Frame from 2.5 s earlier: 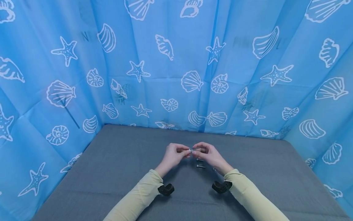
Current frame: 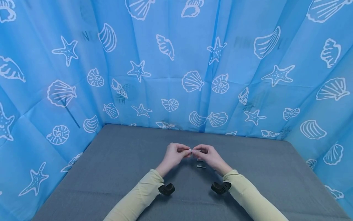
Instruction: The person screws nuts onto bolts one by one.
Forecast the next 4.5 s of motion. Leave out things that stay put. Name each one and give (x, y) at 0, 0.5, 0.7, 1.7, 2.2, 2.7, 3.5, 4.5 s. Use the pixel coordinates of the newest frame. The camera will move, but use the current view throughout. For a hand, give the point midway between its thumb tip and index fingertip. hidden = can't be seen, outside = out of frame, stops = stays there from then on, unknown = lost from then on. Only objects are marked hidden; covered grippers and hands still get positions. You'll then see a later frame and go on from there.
silver bolt: (194, 151) (192, 151) (195, 151) (187, 147) (185, 149) (184, 150) hidden hidden
silver hex nut: (192, 151) (192, 151) (191, 151) (184, 146) (182, 148) (182, 150) hidden hidden
left hand: (195, 150) (194, 150) (194, 150) (188, 146) (185, 147) (185, 148) (195, 150) (202, 158)
right hand: (196, 151) (196, 150) (196, 151) (194, 147) (192, 148) (192, 150) (214, 148) (216, 161)

